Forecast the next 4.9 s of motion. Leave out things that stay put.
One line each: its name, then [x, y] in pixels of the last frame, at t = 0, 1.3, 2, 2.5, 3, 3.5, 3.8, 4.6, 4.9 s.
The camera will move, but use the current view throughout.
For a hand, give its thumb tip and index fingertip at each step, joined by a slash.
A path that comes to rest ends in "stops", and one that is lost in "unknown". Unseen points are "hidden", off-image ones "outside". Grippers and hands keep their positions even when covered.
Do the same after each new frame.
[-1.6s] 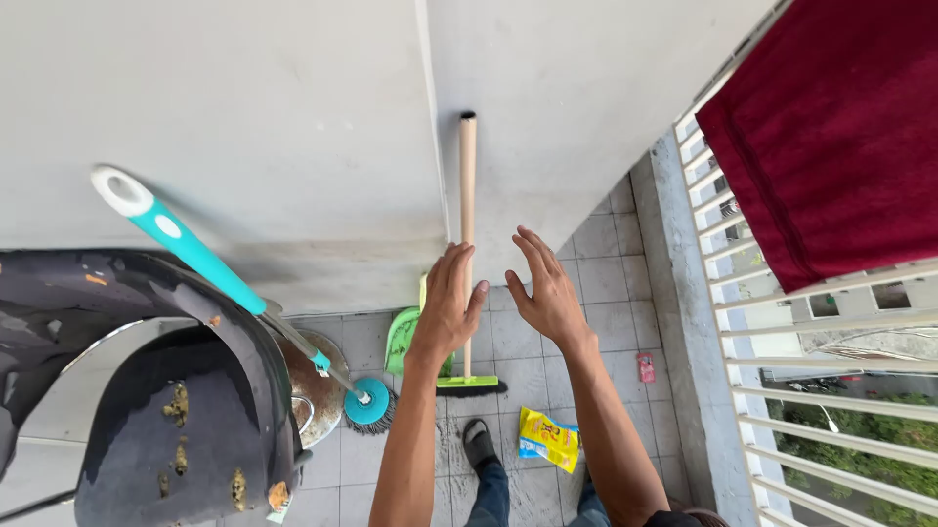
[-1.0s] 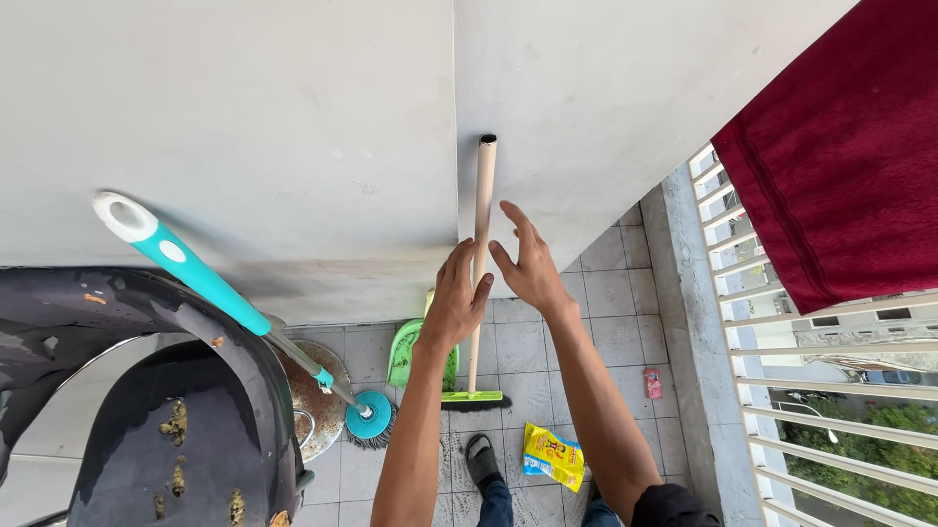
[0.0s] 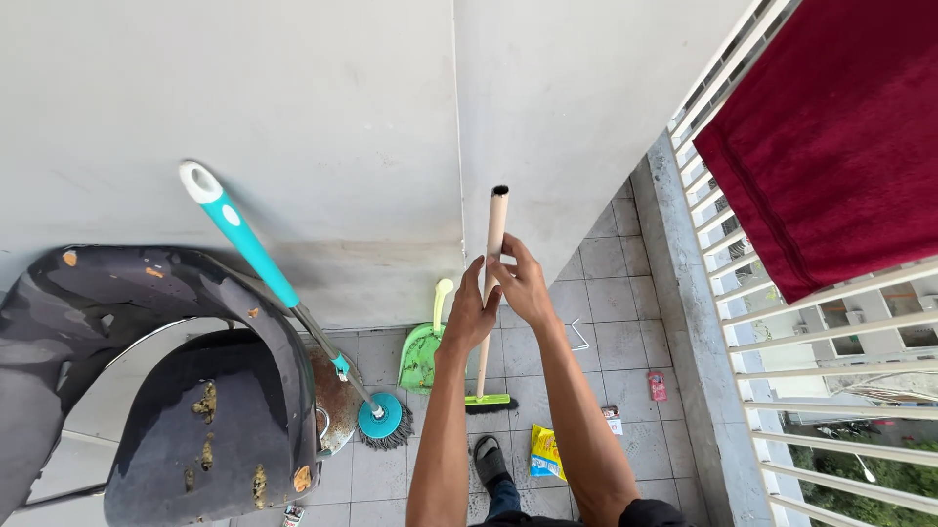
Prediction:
broom with pale handle and green head: [490, 293] [515, 366] [596, 422] [605, 483] outside outside outside outside outside
left hand: [498, 289]/[480, 258] [525, 363]/[516, 352] [597, 416]/[592, 395] [600, 487]/[586, 443] outside outside outside outside outside
right hand: [492, 258]/[497, 235] [516, 368]/[511, 348] [616, 437]/[614, 418] [606, 479]/[608, 459] outside outside outside outside outside

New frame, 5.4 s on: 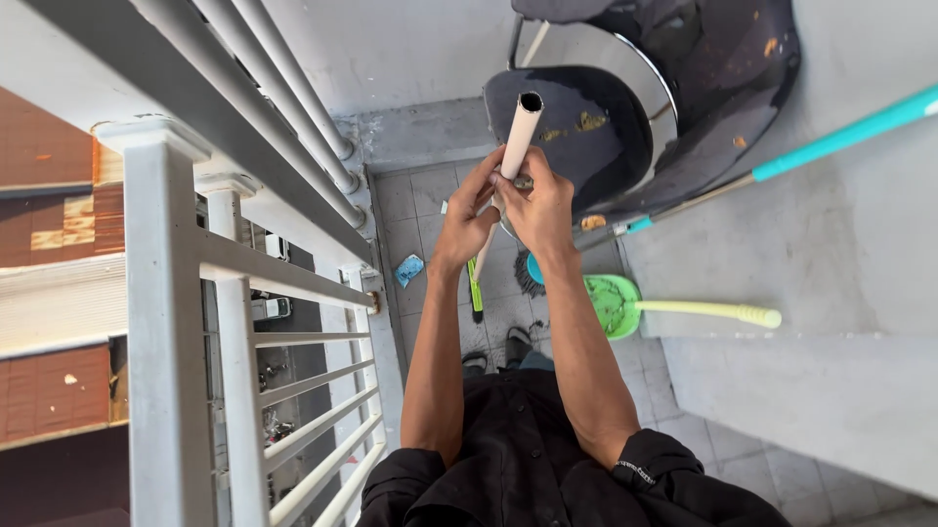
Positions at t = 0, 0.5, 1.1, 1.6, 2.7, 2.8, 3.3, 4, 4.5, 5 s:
broom with pale handle and green head: [495, 209] [521, 188] [521, 147] [488, 112] [468, 83] [464, 78] [446, 68] [424, 76] [428, 75] [438, 55]
left hand: [494, 214]/[503, 149] [515, 181]/[516, 123] [534, 88]/[515, 52] [495, 47]/[485, 17] [464, 17]/outside [458, 14]/outside outside [411, 4]/outside outside outside
right hand: [494, 174]/[506, 156] [512, 159]/[519, 135] [500, 116]/[509, 88] [475, 84]/[479, 55] [461, 95]/[459, 79] [459, 91]/[456, 78] [437, 86]/[435, 75] [412, 88]/[407, 70] [416, 88]/[413, 70] [424, 66]/[420, 55]

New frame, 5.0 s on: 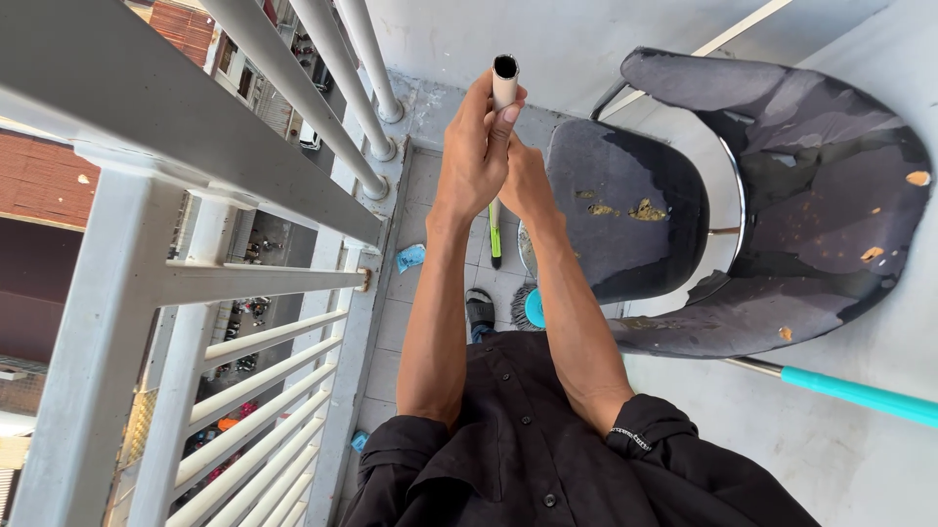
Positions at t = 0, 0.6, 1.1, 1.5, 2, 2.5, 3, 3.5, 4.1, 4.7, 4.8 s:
broom with pale handle and green head: [500, 161] [522, 160] [507, 157] [478, 157] [448, 165] [422, 188] [399, 222] [375, 275] [373, 324] [376, 295] [377, 293]
left hand: [514, 107]/[507, 69] [544, 97]/[539, 59] [519, 97]/[518, 62] [483, 97]/[478, 60] [439, 105]/[426, 71] [401, 136]/[380, 106] [369, 180]/[336, 153] [341, 248]/[309, 225] [335, 309]/[306, 292] [340, 281]/[313, 265] [344, 277]/[318, 262]
right hand: [485, 150]/[487, 131] [505, 148]/[510, 121] [489, 150]/[493, 129] [462, 152]/[464, 129] [434, 161]/[434, 136] [408, 184]/[404, 162] [387, 214]/[374, 191] [365, 261]/[349, 240] [360, 301]/[350, 277] [367, 281]/[350, 261] [364, 281]/[348, 261]

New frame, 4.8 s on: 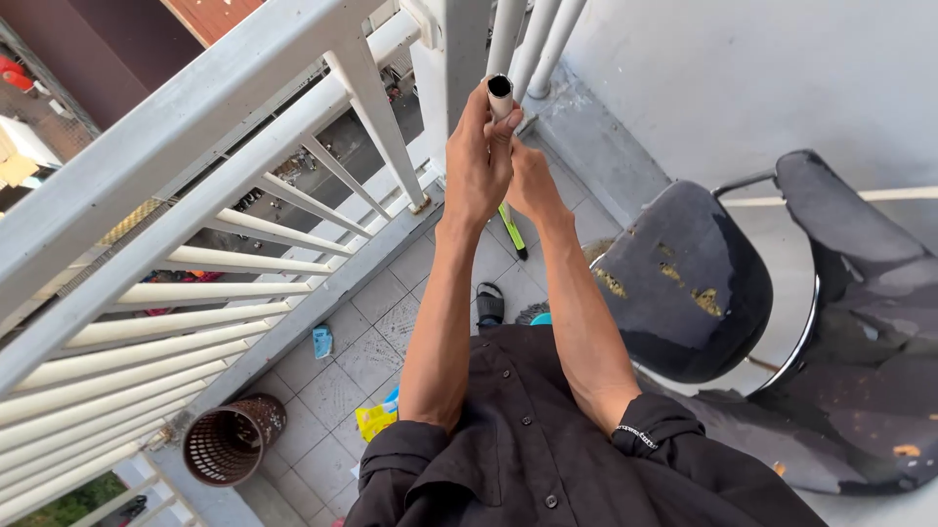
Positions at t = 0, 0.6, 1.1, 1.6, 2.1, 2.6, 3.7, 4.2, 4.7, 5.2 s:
broom with pale handle and green head: [504, 164] [495, 170] [451, 205] [410, 245] [382, 275] [383, 277] [401, 258] [381, 279] [351, 317] [338, 331]
left hand: [511, 115]/[506, 84] [500, 124]/[485, 91] [439, 164]/[418, 130] [390, 215]/[362, 187] [367, 239]/[333, 212] [358, 242]/[323, 220] [362, 232]/[331, 219] [330, 260]/[297, 251] [294, 303]/[255, 295] [284, 316]/[241, 316]
right hand: [488, 157]/[486, 131] [477, 161]/[473, 140] [433, 197]/[425, 176] [399, 236]/[389, 213] [375, 260]/[368, 230] [378, 264]/[373, 243] [388, 254]/[378, 235] [369, 268]/[364, 258] [337, 307]/[321, 290] [328, 322]/[310, 305]

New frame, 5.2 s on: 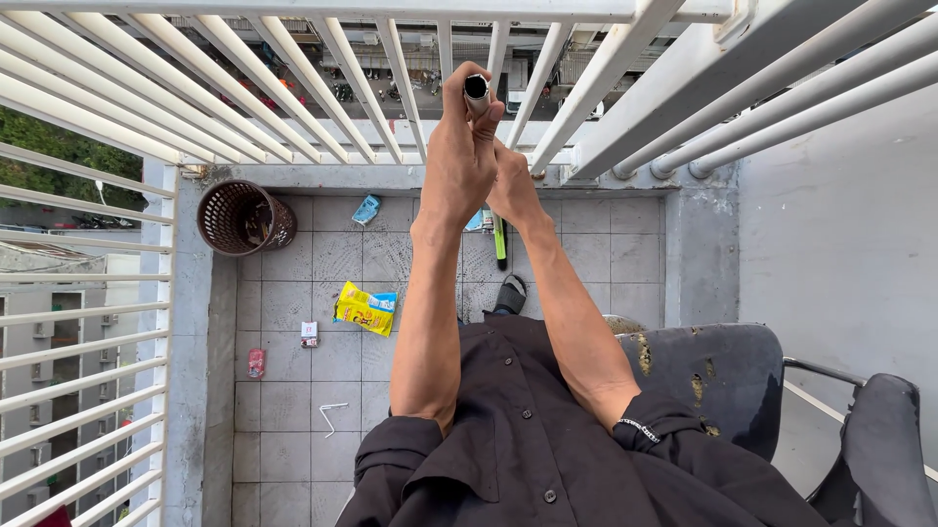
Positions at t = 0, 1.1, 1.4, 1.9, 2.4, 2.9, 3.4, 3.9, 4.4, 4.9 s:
broom with pale handle and green head: [491, 168] [480, 160] [483, 158] [496, 164] [497, 168] [472, 174] [449, 177] [444, 177] [456, 175] [469, 170]
left hand: [495, 108]/[479, 73] [495, 103]/[482, 55] [492, 94]/[472, 54] [498, 108]/[485, 72] [500, 115]/[486, 82] [470, 127]/[457, 91] [449, 129]/[433, 91] [449, 130]/[435, 82] [469, 131]/[462, 80] [481, 111]/[466, 67]
right hand: [469, 163]/[470, 139] [460, 154]/[464, 126] [458, 155]/[461, 131] [477, 153]/[481, 139] [480, 154]/[481, 140] [456, 161]/[459, 145] [435, 169]/[438, 147] [434, 174]/[440, 153] [441, 179]/[447, 167] [451, 161]/[457, 135]

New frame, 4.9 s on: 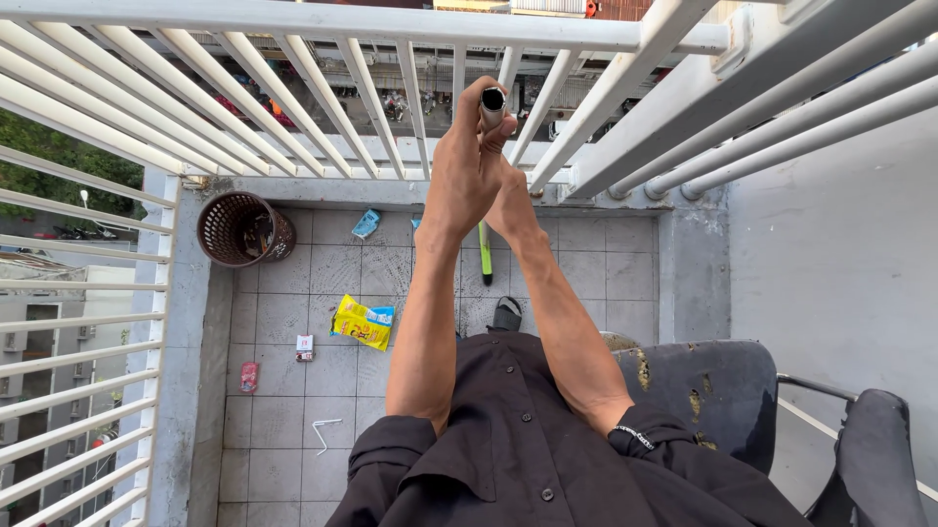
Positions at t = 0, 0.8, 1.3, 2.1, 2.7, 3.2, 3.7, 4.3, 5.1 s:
broom with pale handle and green head: [488, 183] [500, 188] [491, 187] [489, 187] [492, 190] [498, 193] [486, 189] [451, 179] [389, 189]
left hand: [506, 127]/[496, 86] [514, 131]/[503, 98] [509, 132]/[498, 99] [517, 142]/[516, 99] [510, 158]/[514, 96] [508, 138]/[496, 104] [496, 133]/[485, 101] [455, 117]/[440, 86] [376, 124]/[349, 95]
right hand: [468, 175]/[474, 151] [478, 179]/[483, 153] [467, 181]/[475, 153] [468, 192]/[476, 184] [476, 187]/[480, 173] [477, 184]/[480, 159] [465, 179]/[469, 154] [435, 173]/[438, 147] [381, 185]/[377, 155]

